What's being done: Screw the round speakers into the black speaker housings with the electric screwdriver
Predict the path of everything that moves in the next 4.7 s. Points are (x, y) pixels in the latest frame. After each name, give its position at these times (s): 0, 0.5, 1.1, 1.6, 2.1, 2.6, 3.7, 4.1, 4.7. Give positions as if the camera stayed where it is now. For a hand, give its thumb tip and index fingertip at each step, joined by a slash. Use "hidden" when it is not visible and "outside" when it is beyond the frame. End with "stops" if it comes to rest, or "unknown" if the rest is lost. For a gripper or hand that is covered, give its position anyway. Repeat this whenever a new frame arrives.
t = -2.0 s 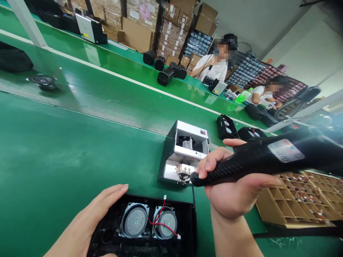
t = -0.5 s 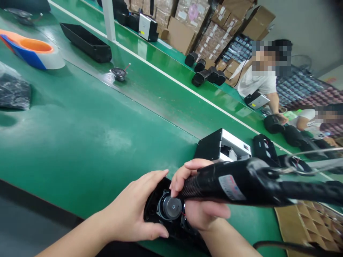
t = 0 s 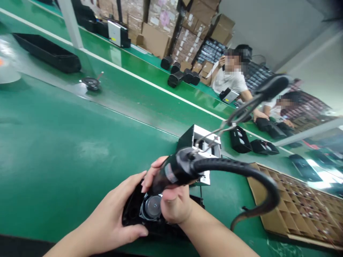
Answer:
black electric screwdriver: (173, 171) (180, 167) (290, 159) (275, 155) (270, 160) (249, 240) (184, 246) outside outside
left hand: (151, 228)/(149, 174) (140, 216)/(141, 174) (141, 217)/(142, 173) (142, 220)/(142, 173) (141, 219)/(141, 173) (145, 248)/(144, 174) (149, 245)/(150, 173) (143, 241)/(149, 173) (139, 218)/(144, 170)
right hand: (167, 204)/(154, 168) (171, 195)/(160, 170) (301, 170)/(253, 150) (285, 162)/(246, 147) (269, 173)/(238, 145) (226, 200)/(202, 156) (154, 247)/(131, 253) unknown

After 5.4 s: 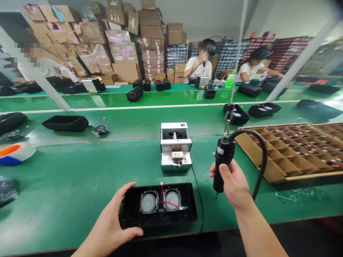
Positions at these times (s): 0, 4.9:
black electric screwdriver: (222, 163) (207, 152)
black speaker housing: (158, 205) (148, 123)
black speaker housing: (65, 123) (98, 169)
left hand: (141, 224)/(131, 184) (97, 189)/(106, 177)

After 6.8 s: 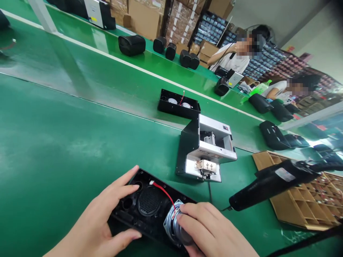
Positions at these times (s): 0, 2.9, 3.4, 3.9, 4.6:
black speaker housing: (158, 213) hidden (171, 221) (171, 221) (163, 218)
round speaker with red wire: (180, 225) hidden (174, 217) stops
round speaker with red wire: hidden (18, 159) (51, 186) (40, 193) (122, 249)
left hand: (137, 223)/(136, 189) (53, 147)/(46, 144) (65, 182)/(70, 176) (31, 169)/(36, 173) (97, 218)/(126, 198)

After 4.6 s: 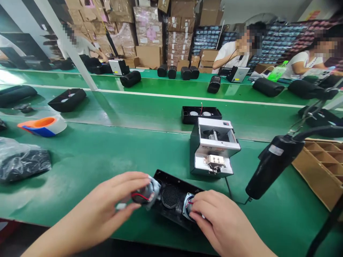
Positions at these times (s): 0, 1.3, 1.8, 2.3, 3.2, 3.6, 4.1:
black electric screwdriver: (271, 168) (271, 168) (273, 165) (330, 122) (272, 120) (270, 122) (290, 167)
black speaker housing: (180, 202) (191, 199) (185, 202) (180, 205) (179, 206) (178, 206) (180, 210)
round speaker with red wire: (193, 207) (199, 203) stops
round speaker with red wire: (146, 193) (178, 190) (179, 189) hidden hidden hidden hidden
left hand: (135, 198)/(150, 184) (159, 201)/(176, 191) unknown
right hand: (195, 210)/(192, 216) (226, 224)/(223, 198) (261, 167)/(254, 161) outside/(287, 122) (287, 125)/(240, 125) (279, 134)/(233, 117) (338, 167)/(265, 148)

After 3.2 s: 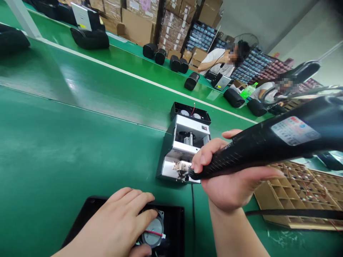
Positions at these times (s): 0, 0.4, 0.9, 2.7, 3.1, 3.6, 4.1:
black electric screwdriver: (268, 143) (266, 145) (284, 218) (221, 232) (207, 226) (226, 236) (291, 169)
black speaker housing: (129, 228) (128, 230) (129, 234) (134, 228) (136, 227) (134, 229) (130, 234)
left hand: (154, 245)/(158, 219) (153, 242)/(158, 218) (147, 235)/(158, 219) (149, 239)/(155, 225) (147, 234)/(152, 220) (147, 240)/(154, 223) (150, 248)/(156, 220)
right hand: (296, 157)/(224, 138) (286, 170)/(218, 125) outside/(254, 180) outside/(173, 202) outside/(174, 203) outside/(193, 198) unknown

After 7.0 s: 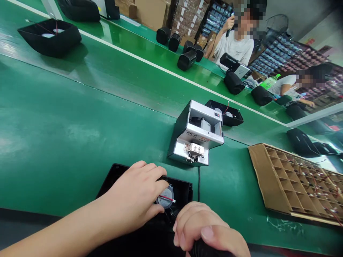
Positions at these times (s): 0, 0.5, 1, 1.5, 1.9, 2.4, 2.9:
black electric screwdriver: (206, 250) (249, 242) (308, 127) (289, 125) (293, 131) (257, 169) (200, 158)
left hand: (161, 207)/(165, 191) (159, 205)/(164, 191) (104, 195)/(118, 160) (112, 203)/(122, 161) (112, 203)/(122, 162) (113, 206)/(125, 161) (117, 205)/(127, 162)
right hand: (208, 229)/(186, 250) outside/(224, 226) (334, 145)/(248, 120) (321, 132)/(244, 117) (324, 151)/(241, 115) unknown

